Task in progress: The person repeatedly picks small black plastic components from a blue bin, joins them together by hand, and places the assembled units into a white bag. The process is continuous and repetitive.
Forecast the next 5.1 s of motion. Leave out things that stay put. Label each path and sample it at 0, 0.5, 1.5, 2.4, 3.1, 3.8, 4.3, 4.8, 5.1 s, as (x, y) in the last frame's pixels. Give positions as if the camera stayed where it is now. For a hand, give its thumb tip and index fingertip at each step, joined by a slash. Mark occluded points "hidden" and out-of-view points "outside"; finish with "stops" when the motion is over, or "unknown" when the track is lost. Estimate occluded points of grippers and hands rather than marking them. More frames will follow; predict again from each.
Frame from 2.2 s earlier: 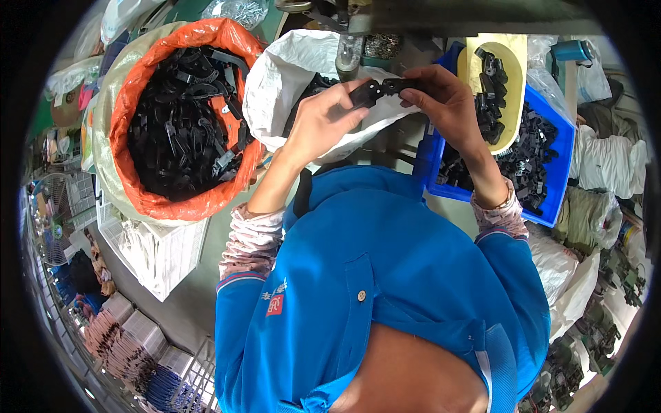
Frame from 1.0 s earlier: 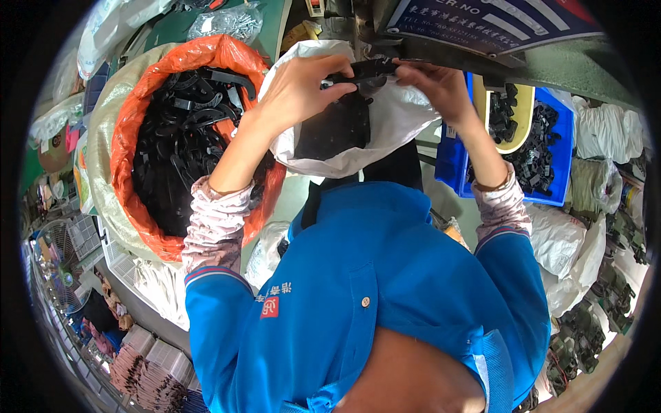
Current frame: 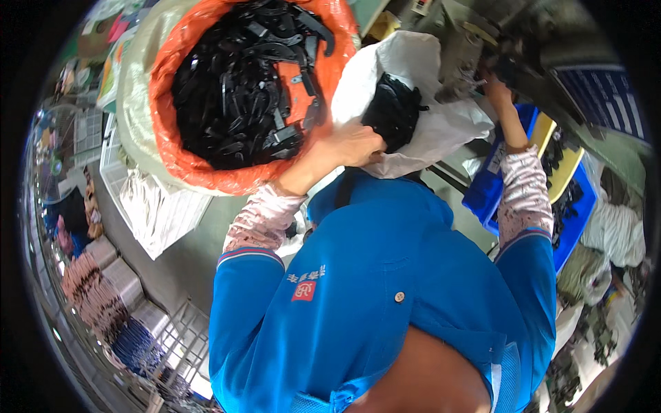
curved black plastic lever: hidden hidden (432, 147) (523, 213) (538, 210) (531, 204) (528, 205) (530, 210) (531, 204)
small black plastic block: hidden hidden hidden (528, 221) (542, 219) (534, 218) stops
small metal coil spring: hidden hidden hidden (549, 207) (545, 222) (536, 221) (532, 218) (536, 219) (538, 220)
left hand: (378, 156)/(372, 155) (303, 79)/(290, 74) (454, 136)/(449, 124) (525, 234)/(532, 218) (543, 229)/(544, 220) (540, 219)/(535, 217) (537, 222)/(534, 217) (542, 225)/(538, 222) (539, 222)/(539, 213)
right hand: (480, 68)/(483, 60) (493, 90)/(488, 84) (518, 209)/(525, 202) (551, 208)/(554, 202) (550, 230)/(546, 220) (543, 222)/(540, 213) (536, 222)/(533, 214) (540, 230)/(543, 221) (543, 231)/(540, 221)

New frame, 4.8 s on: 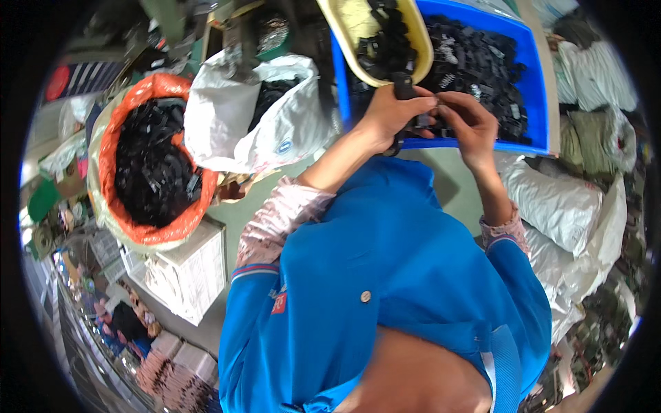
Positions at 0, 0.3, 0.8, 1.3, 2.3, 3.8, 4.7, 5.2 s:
curved black plastic lever: (403, 95) (398, 89) (410, 112) (402, 101) (393, 102) (348, 114) (294, 112) (280, 104)
small black plastic block: (421, 102) (421, 102) (426, 111) (423, 109) (416, 104) (362, 102) (324, 95) (340, 83)
small metal coil spring: (430, 100) (432, 98) (438, 110) (436, 110) (431, 102) hidden hidden (326, 85)
left hand: (433, 100)/(433, 100) (427, 98)/(427, 91) (431, 117)/(427, 114) (423, 109)/(422, 110) (417, 120)/(419, 99) (357, 115)/(349, 88) (309, 108)/(304, 107) (294, 89)/(304, 91)
right hand: (444, 108)/(440, 95) (448, 105)/(440, 99) (444, 111)/(439, 108) (452, 112)/(449, 106) (442, 104)/(440, 106) (361, 77)/(360, 84) (333, 93)/(328, 84) (352, 77)/(339, 74)

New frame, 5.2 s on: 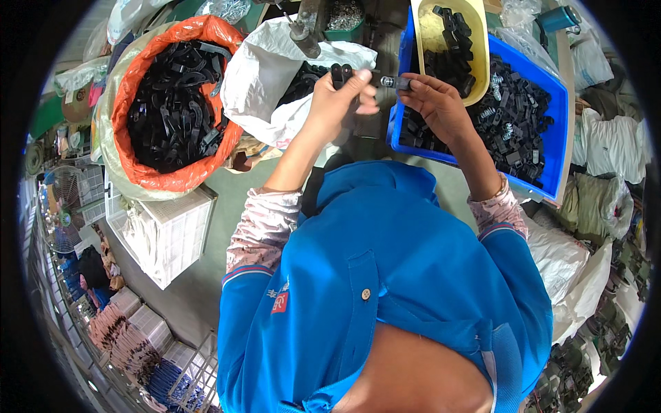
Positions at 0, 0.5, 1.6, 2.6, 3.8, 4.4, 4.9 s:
curved black plastic lever: (343, 83) (358, 118) (368, 128) (380, 107) (338, 76) (295, 60) (284, 28)
small black plastic block: (402, 84) (415, 78) (397, 84) (395, 96) (350, 69) hidden hidden
small metal coil spring: (388, 82) (403, 81) (387, 99) hidden hidden hidden hidden
black plastic hinge bracket: hidden hidden hidden hidden (380, 59) (331, 43) (317, 20)
left hand: (363, 74)/(367, 79) (375, 99)/(378, 90) (380, 119)/(385, 99) (394, 115)/(388, 95) (344, 91)/(325, 93) (298, 68)/(291, 64) (287, 36)/(290, 16)
right hand: (415, 82)/(402, 76) (430, 74)/(414, 66) (405, 78)/(400, 70) (401, 104)/(400, 103) (397, 55)/(385, 48) (324, 51)/(318, 37) (316, 26)/(311, 15)

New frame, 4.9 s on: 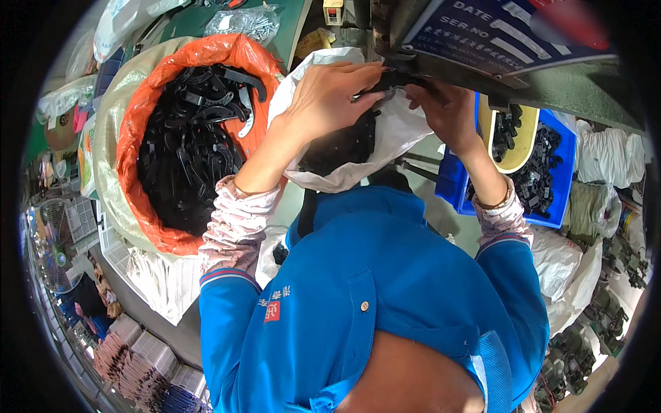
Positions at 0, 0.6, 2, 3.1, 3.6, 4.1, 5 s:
curved black plastic lever: hidden hidden hidden (427, 196) (496, 189) (508, 183) (485, 172)
small black plastic block: hidden hidden hidden hidden hidden (518, 201) (498, 175)
small metal coil spring: hidden hidden hidden (489, 181) (520, 172) (527, 203) (506, 173)
left hand: (375, 95)/(384, 71) (363, 98)/(360, 84) (181, 122)/(177, 117) (442, 205)/(435, 196) (494, 198)/(496, 185) (515, 201)/(516, 186) (501, 187)/(503, 169)
right hand: (408, 90)/(403, 74) (408, 75)/(401, 62) (408, 75)/(400, 73) (487, 183)/(489, 175) (521, 174)/(519, 169) (529, 208)/(527, 198) (518, 179)/(508, 156)

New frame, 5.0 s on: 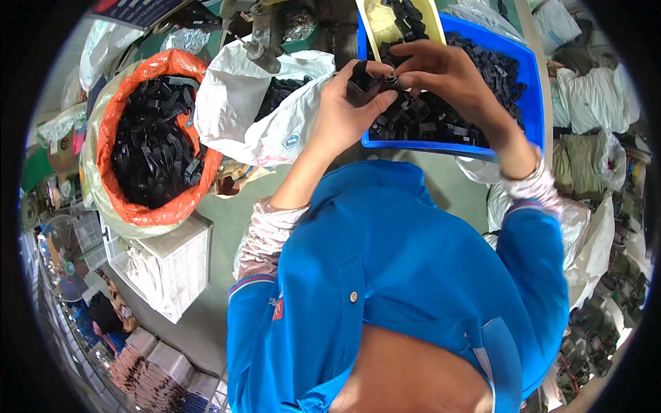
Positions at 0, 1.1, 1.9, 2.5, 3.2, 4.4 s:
curved black plastic lever: (362, 84) (345, 80) (359, 126) (365, 125) (349, 92) (244, 68)
small black plastic block: (382, 83) (383, 84) (396, 82) (385, 94) (361, 85) hidden
small metal coil spring: (393, 78) (371, 83) (382, 97) hidden hidden hidden
black plastic hinge bracket: hidden hidden hidden hidden (395, 57) (274, 49)
left hand: (393, 97)/(386, 75) (367, 87)/(362, 84) (376, 113)/(383, 101) (379, 112)/(380, 103) (351, 103)/(335, 108) (246, 77)/(243, 61)
right hand: (407, 78)/(395, 62) (400, 85)/(391, 75) (410, 72)/(400, 64) (391, 94)/(390, 92) (392, 65)/(397, 49) (271, 58)/(267, 45)

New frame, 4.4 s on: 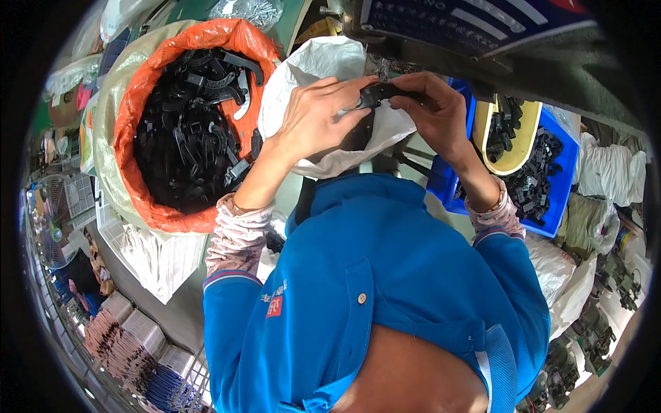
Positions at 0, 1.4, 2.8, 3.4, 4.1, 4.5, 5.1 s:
curved black plastic lever: (364, 100) (368, 74) hidden hidden hidden hidden hidden
black plastic hinge bracket: (403, 93) (399, 67) hidden hidden hidden hidden hidden
curved black plastic lever: hidden hidden (329, 128) (480, 179) (494, 179) (485, 172) (468, 168)
small black plastic block: hidden hidden hidden hidden (510, 190) (504, 185) (488, 174)
small metal coil spring: hidden hidden hidden hidden (525, 178) (522, 187) (504, 182)
left hand: (363, 111)/(366, 92) (365, 90)/(360, 76) (329, 115)/(343, 99) (493, 196)/(494, 183) (505, 195)/(507, 180) (498, 193)/(503, 178) (485, 182)/(489, 169)
right hand: (396, 101)/(395, 83) (413, 60)/(412, 53) (387, 84)/(387, 78) (522, 175)/(530, 174) (522, 187)/(524, 183) (527, 194)/(525, 190) (505, 188)/(513, 175)

